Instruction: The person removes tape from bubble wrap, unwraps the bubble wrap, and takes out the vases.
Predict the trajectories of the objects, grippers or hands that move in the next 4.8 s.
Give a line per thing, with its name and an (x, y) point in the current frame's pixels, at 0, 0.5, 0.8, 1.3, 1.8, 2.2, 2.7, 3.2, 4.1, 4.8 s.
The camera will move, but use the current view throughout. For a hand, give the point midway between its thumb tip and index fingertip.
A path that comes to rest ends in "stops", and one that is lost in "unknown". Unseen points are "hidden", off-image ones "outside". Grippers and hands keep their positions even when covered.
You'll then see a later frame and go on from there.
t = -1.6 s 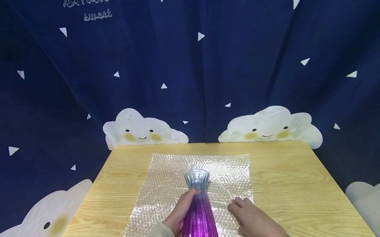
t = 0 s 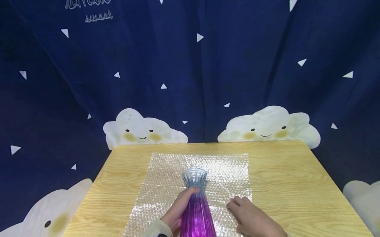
purple and blue ribbed glass vase: (197, 209) (197, 207) (196, 205) (193, 196) (189, 182) (189, 174) (188, 163) (185, 151) (182, 135) (185, 130)
left hand: (201, 189) (200, 187) (199, 185) (195, 175) (189, 161) (189, 154) (186, 144) (182, 134) (180, 122) (185, 120)

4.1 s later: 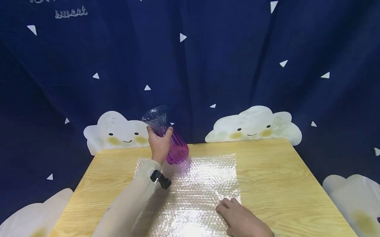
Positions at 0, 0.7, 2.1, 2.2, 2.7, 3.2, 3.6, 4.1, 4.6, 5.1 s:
left hand: (166, 125) (172, 122) (177, 128) (177, 128) (177, 129) (176, 128) (176, 130) (177, 131) (175, 134) (165, 145)
right hand: (225, 221) (223, 221) (217, 223) (217, 223) (220, 223) (217, 224) stops

